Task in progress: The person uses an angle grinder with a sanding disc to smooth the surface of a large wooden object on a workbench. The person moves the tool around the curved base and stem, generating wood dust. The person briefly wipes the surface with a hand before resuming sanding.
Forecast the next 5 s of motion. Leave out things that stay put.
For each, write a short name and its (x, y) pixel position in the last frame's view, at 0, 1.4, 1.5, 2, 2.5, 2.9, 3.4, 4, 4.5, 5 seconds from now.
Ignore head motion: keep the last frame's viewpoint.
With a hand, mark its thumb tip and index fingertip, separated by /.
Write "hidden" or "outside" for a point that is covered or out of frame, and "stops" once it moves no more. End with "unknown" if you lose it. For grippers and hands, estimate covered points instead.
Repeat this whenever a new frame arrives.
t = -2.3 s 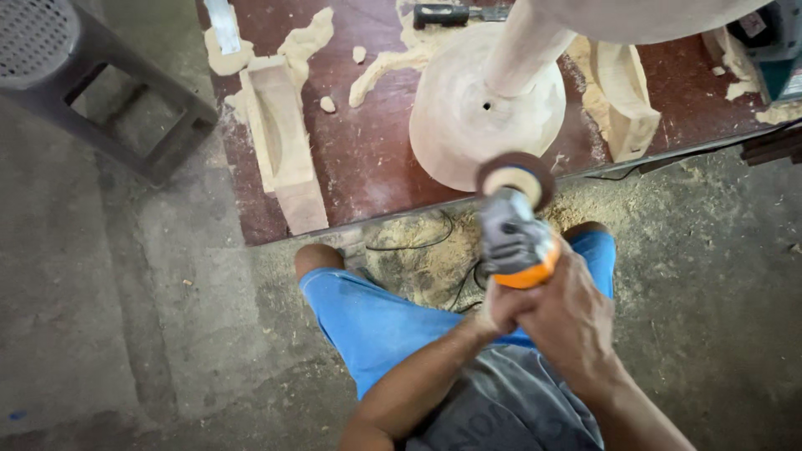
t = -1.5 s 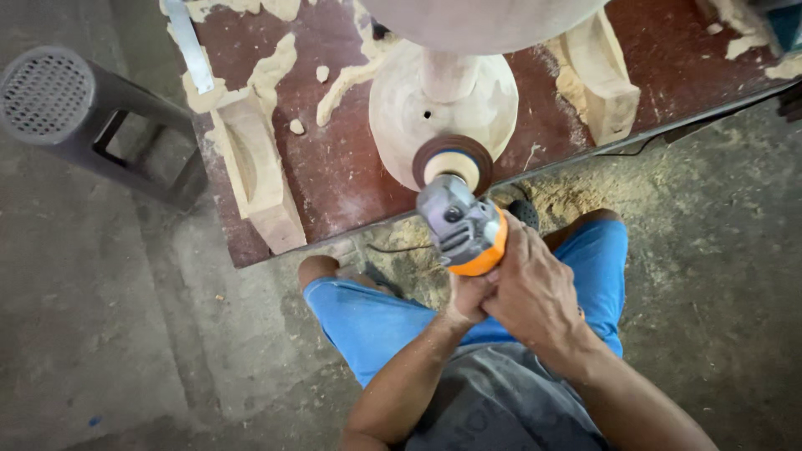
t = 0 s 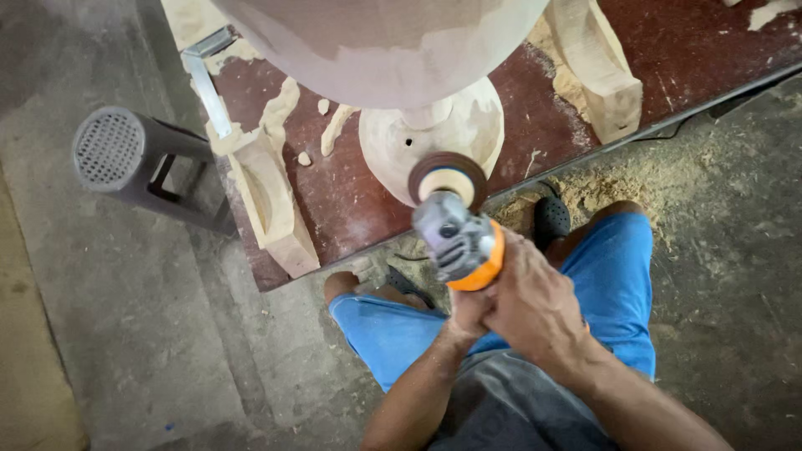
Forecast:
orange and gray angle grinder: (466, 253) (405, 254) (421, 258) (505, 244) (468, 254) (434, 256) (539, 238) (472, 243) (536, 211) (420, 260)
left hand: (502, 282)/(491, 248) (426, 293)/(435, 254) (451, 297)/(455, 255) (529, 272)/(523, 240) (498, 284)/(492, 247) (474, 281)/(461, 248) (559, 282)/(557, 259) (497, 277)/(491, 240) (560, 245)/(561, 222) (453, 281)/(440, 251)
right hand: (486, 299)/(502, 228) (435, 290)/(444, 236) (449, 281)/(460, 233) (500, 270)/(521, 222) (483, 299)/(494, 244) (459, 286)/(467, 232) (526, 278)/(561, 233) (489, 289)/(500, 223) (521, 239)/(539, 203) (453, 295)/(456, 239)

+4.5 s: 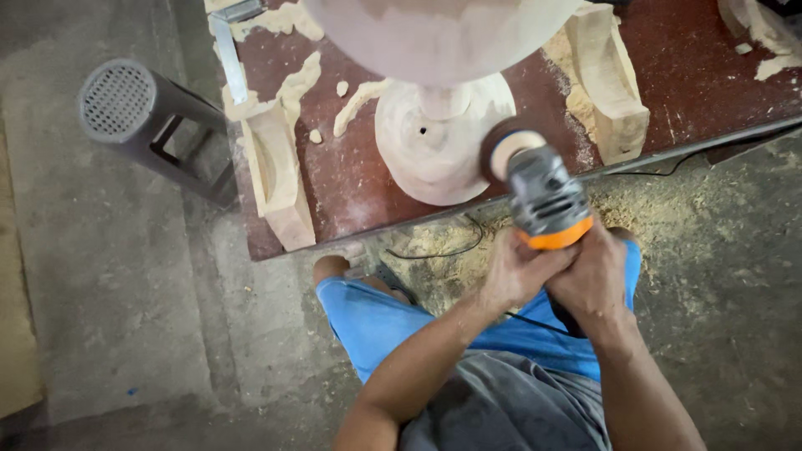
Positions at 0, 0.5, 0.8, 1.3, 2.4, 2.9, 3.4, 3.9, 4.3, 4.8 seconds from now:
orange and gray angle grinder: (553, 215) (428, 254) (492, 253) (552, 221) (562, 220) (523, 238) (596, 181) (480, 244) (564, 225) (544, 231)
left hand: (573, 252)/(576, 229) (458, 279)/(448, 248) (513, 285)/(508, 250) (565, 256)/(564, 233) (579, 257)/(581, 231) (551, 270)/(551, 244) (626, 210)/(630, 186) (508, 270)/(502, 238) (588, 262)/(592, 238) (567, 265)/(572, 238)
right hand: (535, 242)/(557, 208) (457, 291)/(468, 236) (497, 283)/(514, 232) (530, 244)/(557, 217) (549, 250)/(565, 224) (529, 275)/(549, 230) (578, 207)/(605, 182) (504, 279)/(510, 227) (549, 258)/(574, 230) (526, 266)/(550, 231)

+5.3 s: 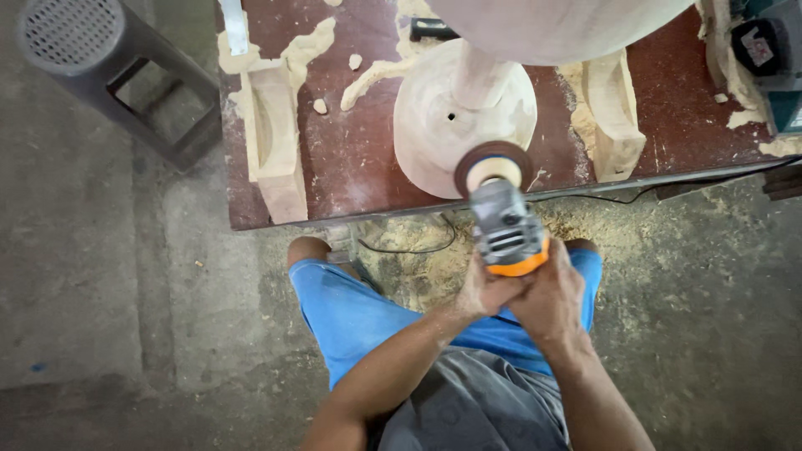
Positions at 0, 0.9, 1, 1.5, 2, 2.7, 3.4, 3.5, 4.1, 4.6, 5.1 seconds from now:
orange and gray angle grinder: (511, 243) (508, 223) (530, 222) (569, 212) (515, 204) (587, 195) (567, 187) (581, 174) (481, 213) (563, 193) (522, 196)
left hand: (528, 279)/(531, 247) (528, 260)/(536, 242) (549, 259)/(557, 244) (579, 247)/(585, 230) (538, 239)/(548, 227) (604, 231)/(606, 213) (589, 220)/(596, 216) (607, 205)/(610, 201) (504, 244)/(507, 225) (582, 225)/(586, 216) (543, 225)/(552, 216)
right hand: (500, 274)/(531, 240) (514, 261)/(536, 226) (522, 259)/(547, 229) (542, 240)/(568, 224) (511, 244)/(546, 209) (557, 227)/(587, 203) (541, 223)/(573, 187) (552, 208)/(582, 183) (481, 251)/(514, 218) (534, 221)/(561, 191) (497, 234)/(526, 204)

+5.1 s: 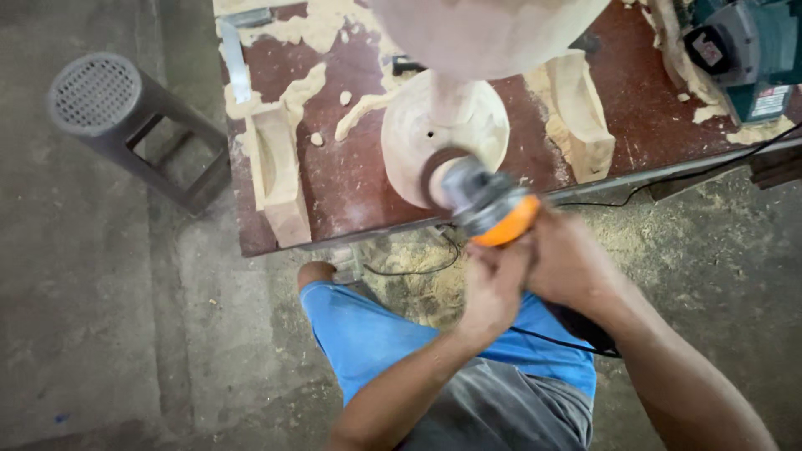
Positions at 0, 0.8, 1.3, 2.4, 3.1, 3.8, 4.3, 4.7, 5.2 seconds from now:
orange and gray angle grinder: (501, 215) (561, 175) (513, 199) (603, 144) (512, 193) (572, 170) (516, 202) (563, 186) (471, 172)
left hand: (522, 241)/(531, 232) (592, 192)/(597, 198) (541, 225)/(549, 222) (637, 165)/(629, 161) (546, 221)/(550, 206) (596, 216)/(595, 206) (538, 229)/(550, 238) (581, 216)/(581, 221) (490, 199)/(522, 219)
right hand: (481, 252)/(507, 223) (538, 210)/(560, 189) (494, 238)/(508, 199) (579, 172)/(587, 157) (499, 233)/(516, 205) (552, 210)/(564, 169) (498, 243)/(542, 201) (530, 212)/(554, 181) (443, 211)/(463, 186)

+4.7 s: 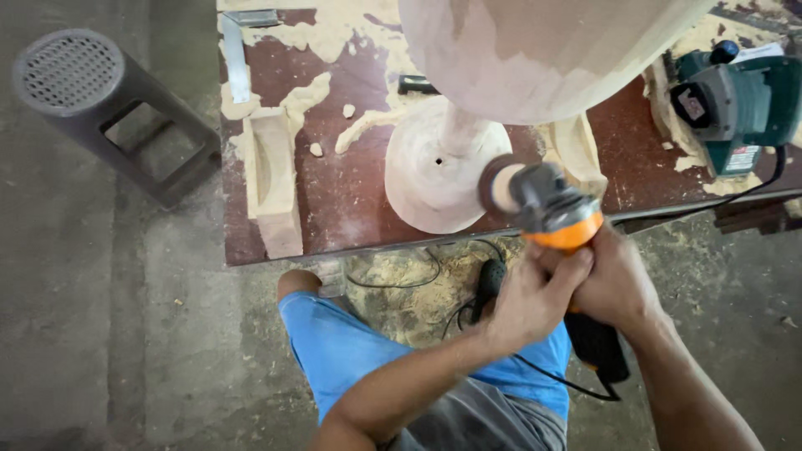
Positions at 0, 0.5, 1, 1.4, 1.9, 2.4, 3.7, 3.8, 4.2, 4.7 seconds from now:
orange and gray angle grinder: (566, 225) (482, 206) (581, 200) (465, 255) (522, 238) (512, 238) (399, 264) (397, 268) (486, 260) (406, 264)
left hand: (582, 257)/(580, 259) (500, 234)/(526, 253) (610, 216)/(592, 215) (486, 285)/(495, 273) (534, 270)/(542, 277) (519, 269)/(525, 262) (415, 295)/(415, 266) (413, 293)/(410, 267) (494, 292)/(501, 276) (423, 292)/(422, 263)
right hand: (535, 248)/(557, 219) (455, 243)/(473, 218) (549, 211)/(564, 212) (475, 290)/(501, 259) (501, 268)/(530, 237) (496, 268)/(519, 237) (420, 307)/(439, 270) (415, 306)/(435, 270) (473, 282)/(497, 258) (433, 299)/(445, 263)

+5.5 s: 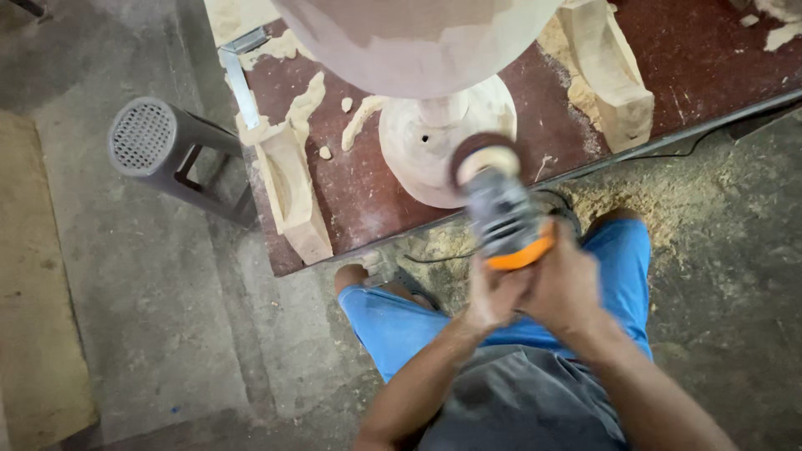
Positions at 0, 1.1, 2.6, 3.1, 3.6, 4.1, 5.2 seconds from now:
orange and gray angle grinder: (514, 236) (424, 261) (443, 250) (554, 208) (598, 226) (608, 235) (573, 254)
large wooden pedestal with round base: (440, 99) (440, 99) (440, 99) (440, 99) (419, 89) (417, 103) (440, 103)
left hand: (527, 274)/(530, 240) (450, 288)/(442, 259) (465, 276)/(455, 246) (544, 250)/(522, 244) (443, 75)/(392, 53) (436, 121)/(430, 88) (500, 300)/(501, 272)
right hand: (506, 275)/(546, 226) (442, 286)/(443, 245) (470, 280)/(476, 232) (523, 222)/(560, 203) (573, 238)/(571, 224) (584, 245)/(581, 226) (530, 259)/(567, 237)

